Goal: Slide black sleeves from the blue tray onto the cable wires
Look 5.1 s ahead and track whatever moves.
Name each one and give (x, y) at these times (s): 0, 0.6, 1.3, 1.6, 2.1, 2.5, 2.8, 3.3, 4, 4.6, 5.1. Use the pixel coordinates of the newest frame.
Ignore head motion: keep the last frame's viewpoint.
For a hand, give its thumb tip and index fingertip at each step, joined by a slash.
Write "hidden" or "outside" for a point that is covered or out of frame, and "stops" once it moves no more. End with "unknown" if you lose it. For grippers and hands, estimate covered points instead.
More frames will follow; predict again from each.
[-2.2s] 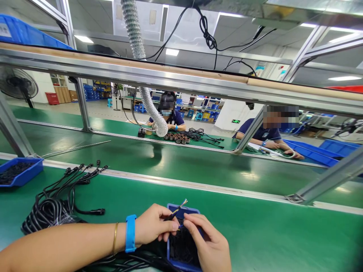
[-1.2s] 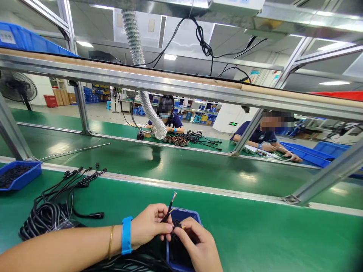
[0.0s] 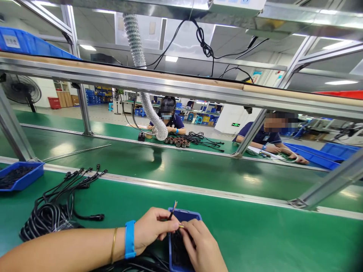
bundle of black cables: (133, 264) (132, 267) (131, 266) (131, 266) (130, 267) (129, 268) (129, 269) (128, 268) (128, 269) (127, 270) (124, 271)
small black sleeve: hidden (183, 225) (183, 228) (182, 229) (181, 224) (184, 227) (180, 229) (182, 227) (181, 228) (178, 232) hidden
left hand: (182, 227)/(177, 229) (183, 224)/(174, 226) (184, 228)/(176, 229) (183, 229)/(175, 230) (183, 224)/(174, 229) (183, 227)/(175, 231) (181, 232)/(176, 232) (179, 233)/(175, 231) (180, 235)/(176, 234) (175, 235)/(173, 224) (181, 233)/(172, 226)
right hand: (183, 229)/(177, 229) (190, 231)/(184, 227) (190, 233)/(184, 231) (189, 234)/(183, 234) (187, 232)/(182, 229) (188, 232)/(184, 230) (183, 233)/(178, 231) (192, 232)/(185, 229) (192, 235)/(182, 231) (184, 236)/(180, 236) (176, 236)/(172, 239)

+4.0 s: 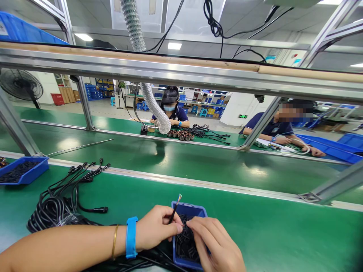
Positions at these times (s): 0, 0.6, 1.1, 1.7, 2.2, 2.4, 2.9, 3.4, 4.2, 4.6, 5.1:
small black sleeve: hidden hidden hidden hidden (197, 216) (198, 219) (199, 225) (199, 226) (196, 219) stops
left hand: (184, 230)/(180, 228) (179, 230)/(177, 218) (185, 229)/(176, 221) (187, 207)/(184, 214) (194, 219)/(190, 221) (193, 223)/(190, 225) (190, 227)/(192, 231) (190, 228)/(192, 232) (192, 226)/(189, 228) stops
right hand: (197, 230)/(186, 226) (188, 230)/(184, 231) (180, 231)/(176, 233) (187, 230)/(184, 235) (201, 214)/(196, 211) (204, 217)/(200, 212) (206, 223)/(200, 220) (206, 222)/(201, 219) (202, 220)/(198, 217) (199, 223)/(196, 220) (198, 222)/(196, 216)

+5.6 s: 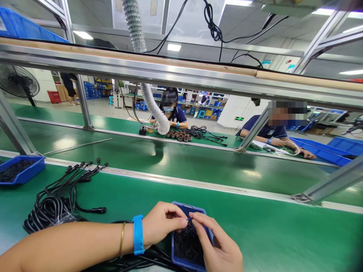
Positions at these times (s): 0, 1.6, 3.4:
bundle of black cables: (133, 261) (130, 261) outside
left hand: (194, 225)/(189, 224) (184, 226)/(180, 214) unknown
right hand: (197, 225)/(191, 217) (186, 227)/(182, 216) (80, 212)/(69, 215)

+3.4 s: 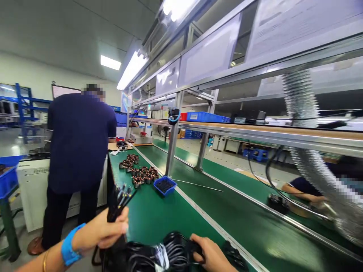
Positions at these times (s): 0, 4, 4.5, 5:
bundle of black cables: (234, 255) (179, 248) (174, 248) (184, 252)
left hand: (127, 230)/(117, 228) outside outside outside

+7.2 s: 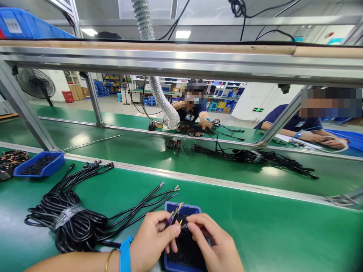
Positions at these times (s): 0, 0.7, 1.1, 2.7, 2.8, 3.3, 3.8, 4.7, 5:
bundle of black cables: (70, 216) (69, 217) (69, 217) (61, 221) (61, 222) (66, 219) (69, 217) stops
left hand: (186, 228)/(180, 233) (187, 233)/(182, 237) (188, 235)/(182, 241) (171, 227)/(172, 231) (172, 227)/(173, 233) (177, 231)/(171, 231) (175, 224)/(171, 229) (177, 232)/(172, 237) (178, 231)/(172, 238)
right hand: (190, 223)/(186, 225) (191, 227)/(187, 228) (195, 222)/(194, 213) (185, 235)/(181, 233) (186, 231)/(179, 227) (181, 231)/(177, 230) (180, 227)/(177, 232) (193, 230)/(191, 237) (187, 231)/(185, 237)

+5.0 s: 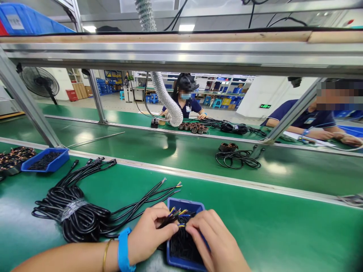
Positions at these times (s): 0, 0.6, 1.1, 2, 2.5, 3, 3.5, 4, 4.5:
small black sleeve: (186, 226) (186, 222) (182, 225) (177, 221) hidden hidden hidden hidden hidden
left hand: (181, 227)/(174, 233) (179, 224)/(175, 227) (181, 226)/(175, 229) (180, 228)/(174, 229) (175, 236)/(169, 226) (167, 217)/(175, 226) (177, 227)/(175, 226) (180, 227)/(173, 227) (180, 228)/(172, 227)
right hand: (190, 227)/(187, 233) (192, 226)/(188, 226) (188, 225)/(185, 228) (191, 228)/(179, 222) (183, 228)/(182, 226) unknown

